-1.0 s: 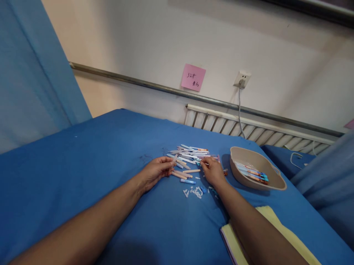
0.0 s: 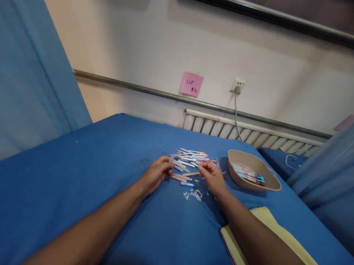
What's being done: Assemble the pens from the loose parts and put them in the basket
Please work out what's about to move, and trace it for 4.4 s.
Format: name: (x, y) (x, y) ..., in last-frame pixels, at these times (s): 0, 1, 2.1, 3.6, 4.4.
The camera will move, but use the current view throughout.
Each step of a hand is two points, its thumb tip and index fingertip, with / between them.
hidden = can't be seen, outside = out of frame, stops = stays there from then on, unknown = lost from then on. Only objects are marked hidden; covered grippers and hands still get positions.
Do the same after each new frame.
pale pink pen barrel: (171, 161) hidden (184, 176) (194, 190) (193, 172)
left hand: (175, 165)/(173, 163) (189, 180)/(184, 180) (186, 174)/(184, 176) (196, 195)/(192, 192) (192, 181)/(193, 179)
right hand: (199, 167)/(199, 169) (195, 189)/(185, 176) (199, 184)/(191, 177) (208, 174)/(195, 175) (225, 173)/(223, 174)

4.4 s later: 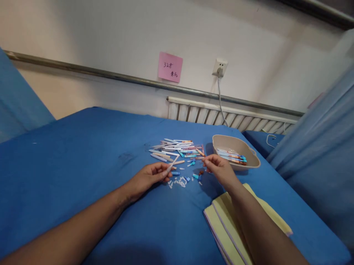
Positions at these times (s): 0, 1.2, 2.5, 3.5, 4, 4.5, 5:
pale pink pen barrel: (172, 164) (168, 160) (160, 154) (170, 165) (174, 170) (177, 176) (174, 178)
orange pen cap: hidden (209, 160) (200, 158) (191, 161) (189, 166) (188, 174) (186, 176)
left hand: (171, 173)/(173, 171) (168, 167)/(169, 166) (160, 162)/(161, 159) (169, 172)/(170, 170) (170, 176)/(173, 174) (173, 179)/(177, 179) (174, 181)/(178, 180)
right hand: (205, 160)/(204, 162) (197, 175)/(197, 173) (204, 163)/(202, 160) (197, 163)/(192, 162) (195, 166)/(189, 165) (188, 176)/(182, 174) (186, 179)/(181, 176)

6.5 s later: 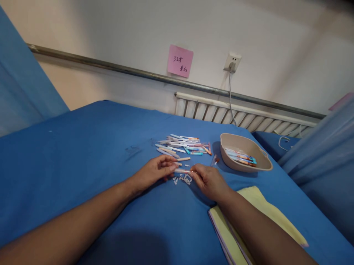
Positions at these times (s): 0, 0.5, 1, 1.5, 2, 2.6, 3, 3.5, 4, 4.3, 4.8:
pale pink pen barrel: (182, 171) (180, 170) (227, 135) (232, 148) (237, 151) stops
orange pen cap: (192, 173) (193, 171) (239, 145) hidden hidden hidden hidden hidden hidden hidden hidden
left hand: (176, 167)/(177, 165) (175, 171)/(175, 168) (171, 163)/(172, 156) (172, 161)/(172, 159) (172, 163)/(172, 160) (171, 161)/(171, 159) (170, 162)/(170, 159) (158, 149)/(157, 147) (160, 152)/(159, 149) (161, 153)/(160, 151) (164, 156)/(163, 154)
right hand: (190, 174)/(190, 175) (190, 174)/(188, 172) (232, 148)/(227, 146) (241, 150)/(239, 150) (236, 132)/(231, 128) (216, 161)/(213, 160) (212, 164)/(210, 162) (206, 162)/(211, 153) (201, 160)/(200, 154) (203, 159)/(203, 159) (208, 160)/(206, 159)

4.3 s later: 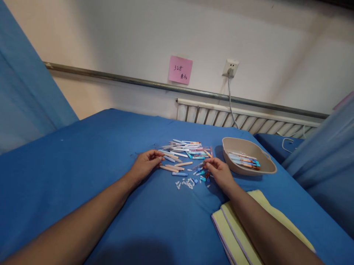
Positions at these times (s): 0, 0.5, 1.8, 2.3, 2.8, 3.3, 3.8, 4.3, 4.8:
thin white pen refill: hidden hidden hidden (174, 155) (174, 155) (184, 159) stops
thin white pen refill: hidden hidden hidden hidden hidden hidden hidden (183, 153) (197, 159)
left hand: (165, 158)/(164, 156) (168, 161)/(167, 159) (153, 149)/(152, 148) (156, 151)/(156, 150) (158, 153)/(158, 152) (157, 153)/(158, 151) (159, 155)/(160, 153) (165, 163)/(166, 165) (169, 169)/(172, 168)
right hand: (206, 163)/(205, 163) (210, 164)/(209, 163) (182, 160)/(179, 158) (183, 160)/(180, 158) (183, 160)/(180, 158) (190, 161)/(186, 159) (183, 161)/(181, 159) (187, 160)/(183, 157) (196, 163)/(195, 167)

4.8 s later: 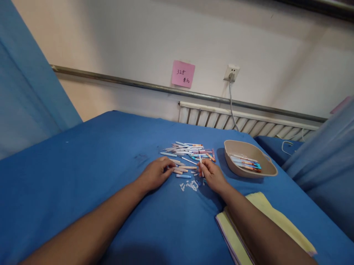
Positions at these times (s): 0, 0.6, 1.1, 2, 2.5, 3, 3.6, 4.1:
peach pen barrel: hidden (174, 167) (175, 161) (181, 170) (182, 173) (166, 152) (168, 150) (161, 149)
thin white pen refill: (200, 160) (194, 162) (192, 164) (189, 169) (190, 174) (190, 168) (188, 175) (188, 175)
left hand: (174, 171)/(176, 170) (170, 170)/(169, 171) (170, 163)/(170, 164) (178, 170)/(177, 168) (181, 174)/(180, 174) (161, 154)/(158, 155) (165, 156)/(161, 155) (161, 154)/(161, 151)
right hand: (200, 164)/(199, 168) (198, 167)/(195, 168) (198, 167)/(196, 169) (195, 170)/(196, 173) (193, 169)/(190, 173) (197, 166)/(198, 171) (195, 164)/(192, 163) (193, 164)/(190, 161)

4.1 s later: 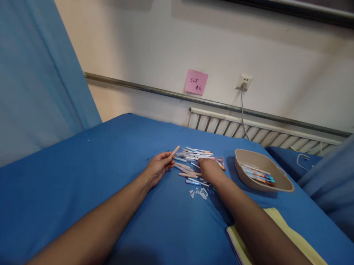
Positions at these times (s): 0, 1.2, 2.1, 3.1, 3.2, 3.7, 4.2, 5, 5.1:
peach pen barrel: (174, 152) (181, 157) (185, 165) (186, 168) (187, 170) (193, 179) (200, 180) (185, 170) (185, 169)
thin white pen refill: hidden (206, 168) (206, 168) (204, 170) (204, 173) (203, 179) (208, 176) (190, 158) (191, 157)
left hand: (174, 157)/(174, 154) (182, 160)/(181, 162) (186, 167)/(187, 166) (187, 170)/(189, 168) (187, 172)/(190, 169) (195, 183)/(198, 183) (200, 185)/(199, 189) (188, 169)/(190, 170) (188, 169)/(190, 171)
right hand: (203, 169)/(200, 167) (207, 174)/(205, 175) (214, 170)/(209, 169) (213, 172)/(208, 173) (212, 173)/(207, 174) (209, 177)/(199, 168) (231, 164)/(211, 157) (215, 174)/(212, 172) (215, 175)/(212, 173)

